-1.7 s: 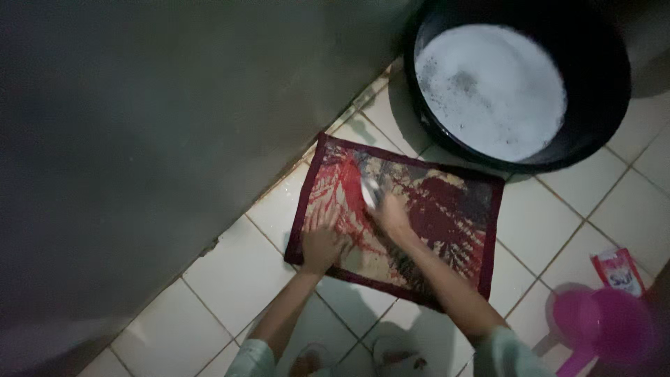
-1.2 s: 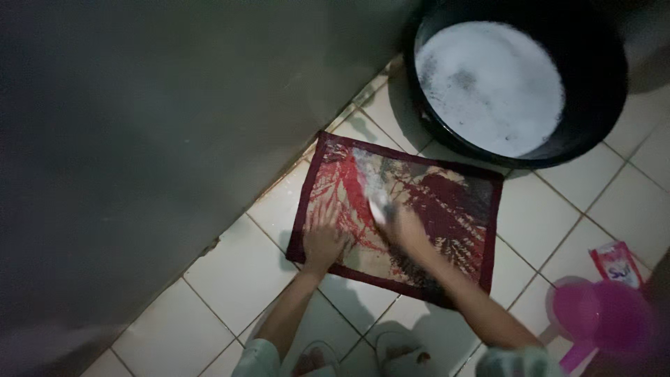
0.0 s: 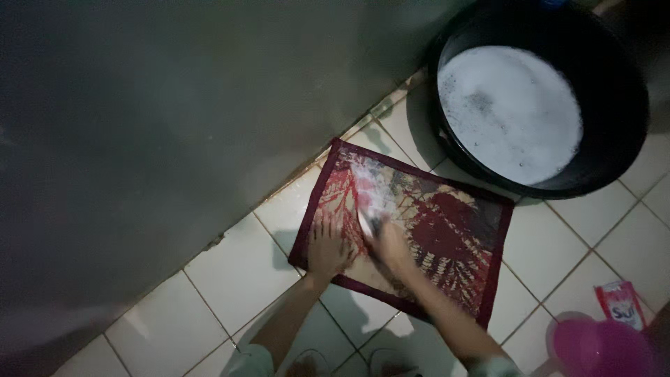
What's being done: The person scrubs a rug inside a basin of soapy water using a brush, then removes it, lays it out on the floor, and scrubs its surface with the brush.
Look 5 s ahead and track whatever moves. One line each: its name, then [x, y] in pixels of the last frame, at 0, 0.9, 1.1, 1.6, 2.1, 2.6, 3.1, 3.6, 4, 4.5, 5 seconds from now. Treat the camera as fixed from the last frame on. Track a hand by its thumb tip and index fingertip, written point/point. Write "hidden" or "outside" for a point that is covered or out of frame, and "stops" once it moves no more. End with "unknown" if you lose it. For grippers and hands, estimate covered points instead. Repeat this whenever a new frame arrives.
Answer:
white scrub brush with dark handle: [370, 224] [364, 236] [352, 182] [382, 255] [355, 176] [375, 234] [354, 222] [361, 211] [366, 229] [353, 191] [352, 261]
left hand: [348, 238]/[335, 213] [307, 243]/[301, 229] [307, 241]/[291, 235] [326, 227]/[313, 209] [319, 222]/[312, 205] [317, 220]/[309, 208] [312, 227]/[303, 224] [310, 231]/[303, 230] [310, 227]/[303, 228] stops
right hand: [368, 236]/[382, 224] [364, 249]/[375, 238] [345, 194]/[363, 183] [379, 269]/[395, 254] [352, 191]/[366, 187] [374, 247]/[386, 231] [363, 218]/[355, 222] [355, 221]/[372, 211] [364, 240]/[379, 228] [351, 200]/[359, 198] [351, 274]/[365, 258]

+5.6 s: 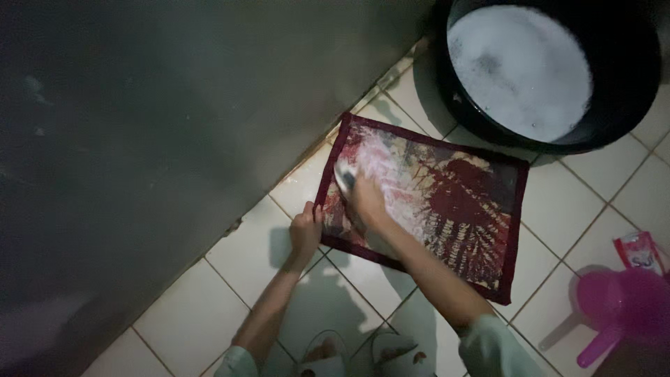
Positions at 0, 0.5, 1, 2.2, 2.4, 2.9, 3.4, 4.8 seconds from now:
white scrub brush with dark handle: [345, 179] [352, 186] [330, 222] [349, 207] [355, 211] [347, 213] [328, 191] [397, 137]
patterned rug with maroon border: [423, 203] [414, 199] [408, 199] [414, 202] [414, 203] [417, 204] [419, 202] [423, 198]
left hand: [320, 206]/[314, 207] [319, 206]/[313, 209] [311, 223]/[306, 229] [310, 231]/[307, 232] [309, 231]/[307, 233] [317, 214]/[315, 208] [315, 208]/[309, 212] [319, 206]/[315, 210]
right hand: [350, 187]/[361, 171] [355, 196]/[366, 187] [341, 222]/[348, 220] [348, 219]/[359, 209] [355, 226]/[367, 213] [348, 223]/[358, 214] [330, 207]/[341, 193] [388, 150]/[408, 143]

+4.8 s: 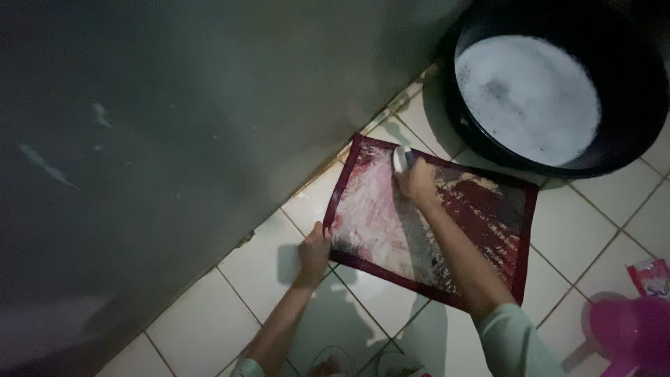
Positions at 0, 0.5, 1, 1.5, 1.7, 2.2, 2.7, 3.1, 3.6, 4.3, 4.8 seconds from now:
white scrub brush with dark handle: [404, 160] [367, 166] [344, 193] [395, 167] [425, 224] [418, 171] [443, 265] [414, 161] [440, 265] [418, 222] [455, 218]
patterned rug with maroon border: [431, 221] [428, 217] [428, 219] [429, 221] [429, 222] [419, 224] stops
left hand: [327, 228]/[323, 232] [342, 241]/[333, 216] [345, 243]/[333, 217] [348, 244]/[336, 217] [347, 240]/[335, 217] [377, 251]/[373, 217] stops
right hand: [396, 173]/[415, 166] [365, 176]/[374, 165] [346, 203]/[356, 196] [395, 180]/[411, 171] [426, 239]/[440, 229] [412, 181]/[428, 173] [441, 277]/[455, 260] [408, 172]/[425, 161] [439, 274]/[451, 260] [416, 231]/[431, 224] [451, 227]/[470, 221]

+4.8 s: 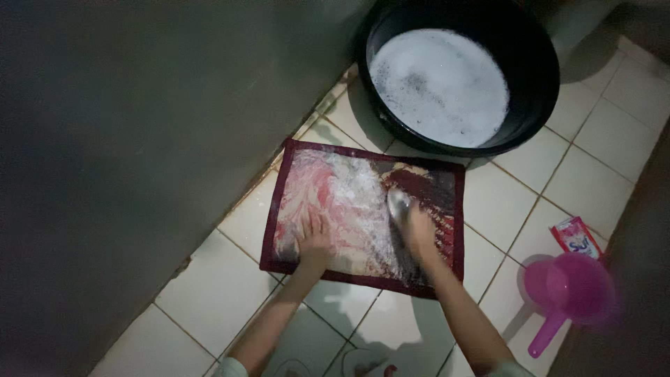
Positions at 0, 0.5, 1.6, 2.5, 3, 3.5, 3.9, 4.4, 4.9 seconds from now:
white scrub brush with dark handle: [399, 206] [414, 257] [422, 262] [418, 250] [425, 205] [422, 227] [419, 225] [396, 199] [402, 212]
left hand: [333, 247]/[323, 216] [369, 260]/[368, 220] [367, 263]/[368, 222] [367, 263]/[369, 222] [366, 262]/[367, 222] [367, 262]/[368, 221] [369, 262]/[369, 221] [361, 247]/[368, 221] [369, 249]/[372, 211]
right hand: [396, 216]/[413, 206] [413, 272]/[427, 259] [423, 277]/[436, 266] [418, 265]/[430, 252] [426, 217]/[432, 203] [423, 239]/[433, 229] [418, 238]/[426, 228] [399, 212]/[409, 203] [404, 221]/[414, 219]

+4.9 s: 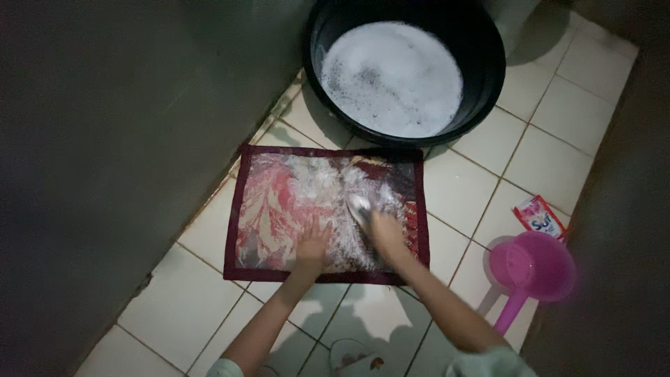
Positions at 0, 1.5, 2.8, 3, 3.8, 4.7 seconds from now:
white scrub brush with dark handle: [362, 213] [418, 173] [397, 245] [394, 245] [402, 254] [368, 270]
left hand: [332, 254]/[331, 216] [361, 266]/[366, 231] [366, 259]/[362, 222] [366, 263]/[360, 222] [301, 249]/[300, 226] [243, 273]/[226, 263]
right hand: [365, 221]/[375, 218] [411, 183]/[426, 183] [396, 255]/[408, 247] [394, 258]/[406, 249] [412, 270]/[414, 247] [378, 287]/[377, 267]

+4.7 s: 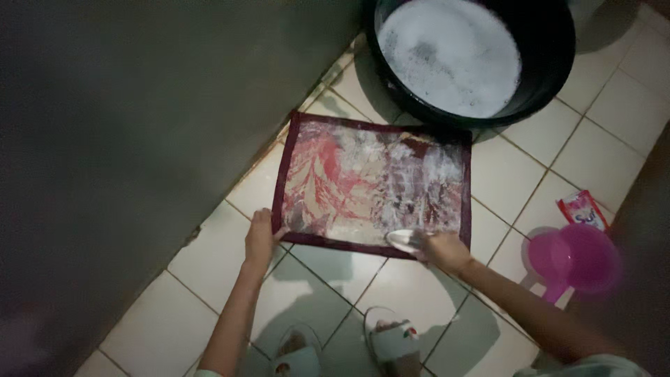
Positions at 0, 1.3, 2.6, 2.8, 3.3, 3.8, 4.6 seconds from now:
white scrub brush with dark handle: [404, 241] [298, 232] [408, 234] [420, 233] [304, 219] [392, 192] [381, 161]
left hand: [286, 228]/[272, 217] [275, 229]/[269, 231] [272, 229]/[268, 232] stops
right hand: [413, 258]/[413, 239] [308, 248]/[312, 229] [418, 251]/[431, 243] [430, 251]/[440, 235] [316, 232]/[322, 227] [391, 210]/[405, 211] [379, 172]/[393, 169]

